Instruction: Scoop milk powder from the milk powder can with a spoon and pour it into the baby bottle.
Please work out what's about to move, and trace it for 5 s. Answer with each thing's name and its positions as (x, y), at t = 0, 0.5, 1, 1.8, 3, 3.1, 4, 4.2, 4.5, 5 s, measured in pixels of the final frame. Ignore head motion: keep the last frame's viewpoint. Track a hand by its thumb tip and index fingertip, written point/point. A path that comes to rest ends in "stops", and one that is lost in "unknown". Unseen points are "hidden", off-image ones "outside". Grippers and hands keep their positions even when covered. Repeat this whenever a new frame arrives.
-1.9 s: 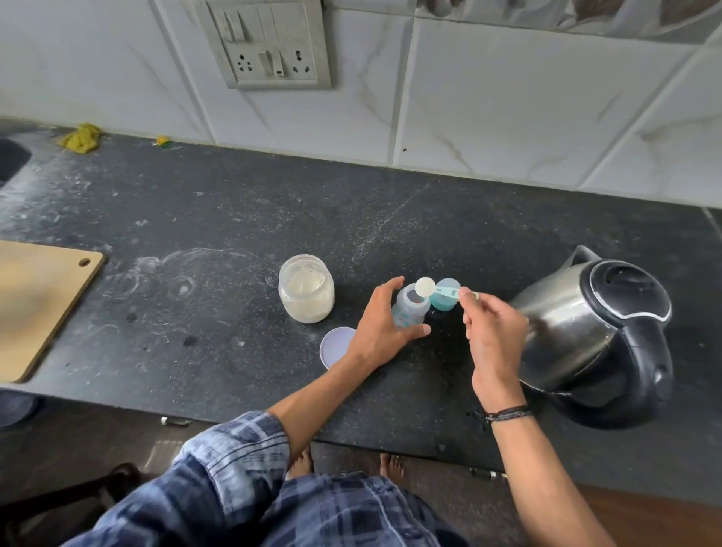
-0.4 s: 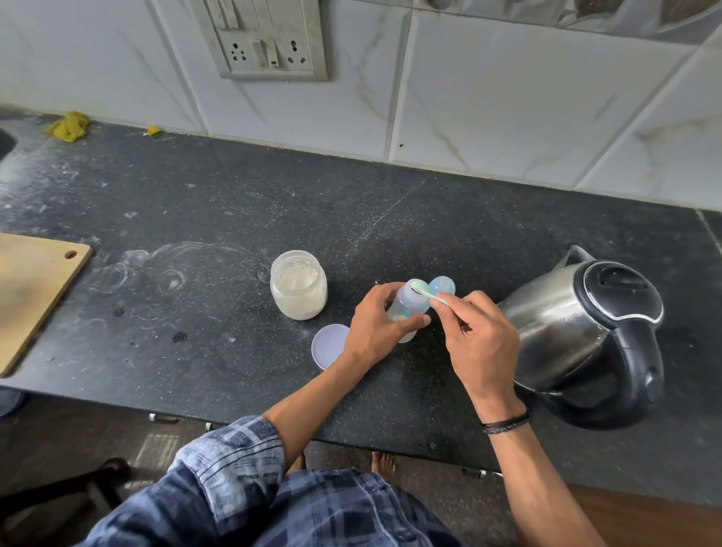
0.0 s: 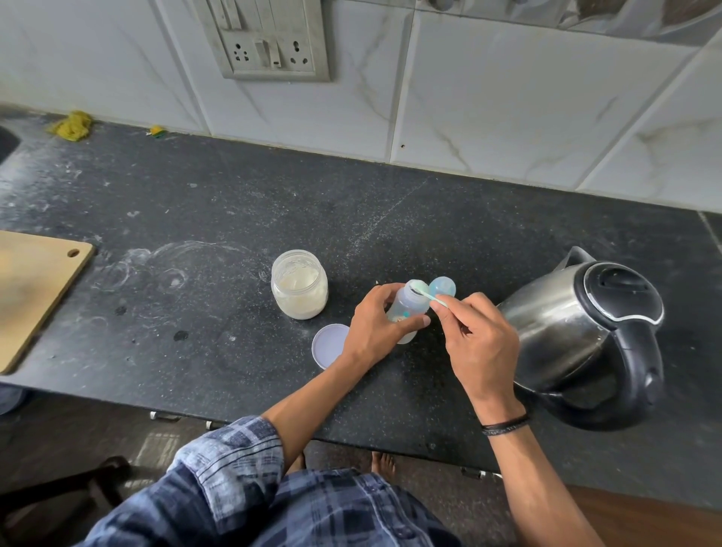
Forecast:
mint green measuring scoop: (429, 294) (429, 295) (429, 293) (428, 291) (426, 292) (424, 296) (437, 287) (434, 286) (407, 268) (301, 264)
left hand: (427, 317)/(407, 289) (427, 318)/(406, 289) (425, 319)/(405, 289) (422, 320)/(402, 289) (422, 318)/(402, 287) (422, 317)/(403, 288) (419, 331)/(401, 291) (411, 336)/(394, 286) (336, 307)/(345, 277) (262, 313)/(249, 284)
right hand: (441, 304)/(443, 295) (442, 307)/(444, 295) (445, 302)/(445, 294) (448, 298)/(447, 294) (442, 304)/(443, 294) (440, 305)/(442, 295) (463, 294)/(457, 299) (462, 291)/(459, 291) (432, 268)/(424, 274) (305, 251)/(310, 262)

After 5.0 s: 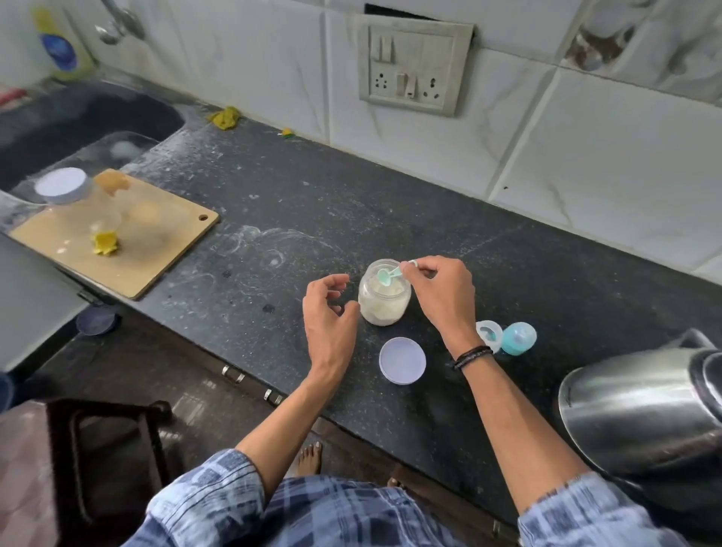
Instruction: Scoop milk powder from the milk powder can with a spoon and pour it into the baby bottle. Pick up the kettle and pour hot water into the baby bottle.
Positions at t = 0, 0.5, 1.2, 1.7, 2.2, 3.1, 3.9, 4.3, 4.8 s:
mint green measuring scoop: (394, 273) (396, 290) stops
round lavender jar lid: (402, 361) (402, 361) (401, 360) (452, 394) (431, 391) (419, 373) stops
left hand: (351, 307)/(349, 278) (342, 313)/(343, 290) (357, 326)/(367, 317) (402, 345)/(413, 343) (410, 350)/(424, 347) (509, 377)/(534, 383) (483, 413)/(505, 409) (495, 367)/(469, 317) (490, 360)/(472, 323)
right hand: (406, 262)/(406, 273) (426, 278)/(420, 281) (385, 377)/(408, 331) (431, 414)/(463, 364) (410, 414)/(437, 370) (596, 466)/(593, 462) (710, 458)/outside outside outside

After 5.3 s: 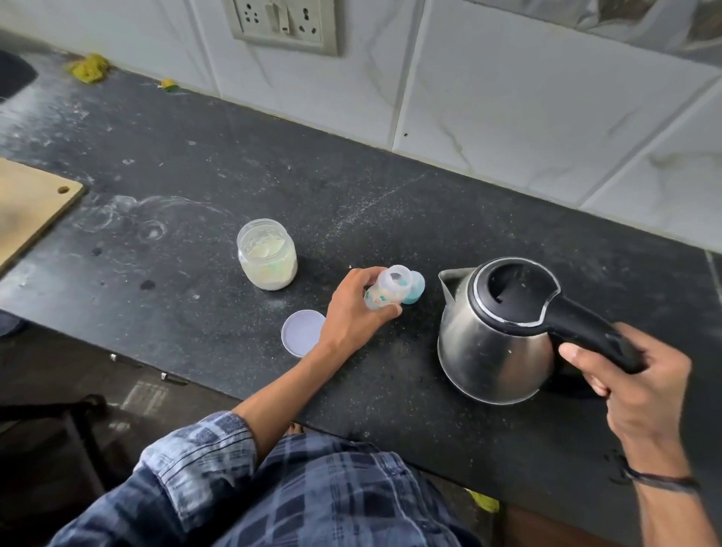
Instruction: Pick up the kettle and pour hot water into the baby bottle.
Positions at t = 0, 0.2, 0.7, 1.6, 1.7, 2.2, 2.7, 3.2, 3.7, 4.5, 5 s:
steel electric kettle: (502, 330) (498, 325) (496, 319) (489, 313) stops
right hand: (562, 347)/(597, 369) (556, 337)/(595, 355) (553, 323)/(582, 336) (536, 309)/(568, 314) (540, 308)/(564, 314) (541, 307)/(558, 308) (539, 304)/(558, 309) (541, 303)/(554, 303) stops

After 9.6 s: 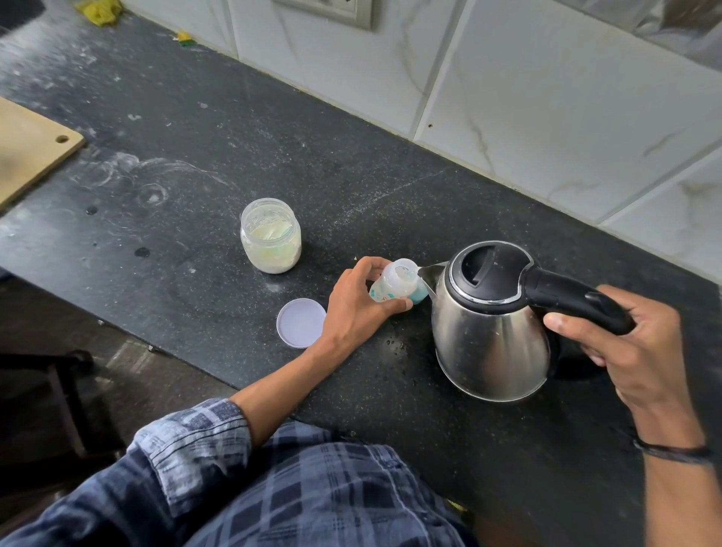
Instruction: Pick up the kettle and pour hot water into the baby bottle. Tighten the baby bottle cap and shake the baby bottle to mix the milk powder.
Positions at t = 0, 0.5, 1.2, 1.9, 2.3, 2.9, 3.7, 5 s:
clear baby bottle: (395, 282) (398, 283) (405, 285) (399, 284) (396, 284) (402, 284) (393, 295) (384, 301)
steel electric kettle: (492, 320) (493, 323) (500, 328) (495, 325) (491, 323) (497, 324) (528, 356) (559, 379)
left hand: (411, 302)/(392, 267) (416, 304)/(396, 269) (421, 307)/(403, 269) (415, 306)/(397, 268) (413, 304)/(395, 268) (419, 305)/(401, 268) (409, 316)/(390, 280) (393, 321)/(381, 285)
right hand: (548, 319)/(562, 319) (553, 320)/(564, 318) (562, 331)/(578, 334) (556, 324)/(567, 323) (551, 319)/(560, 316) (558, 322)/(570, 322) (587, 381)/(607, 410) (518, 407)/(563, 437)

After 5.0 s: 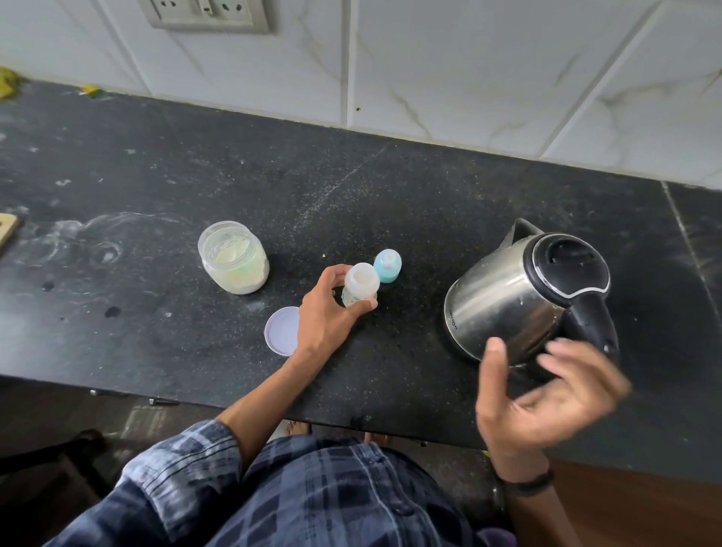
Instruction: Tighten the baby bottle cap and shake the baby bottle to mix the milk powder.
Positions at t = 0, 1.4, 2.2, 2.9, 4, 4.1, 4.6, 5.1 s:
teal bottle cap with clear dome: (387, 265) (382, 259) (362, 271) stops
right hand: (499, 342)/(543, 355) (380, 273)/(380, 236) (354, 285)/(361, 249) (349, 291)/(366, 250) (340, 285)/(355, 245) (336, 292)/(355, 242) (360, 288)/(357, 247) (372, 291)/(348, 251)

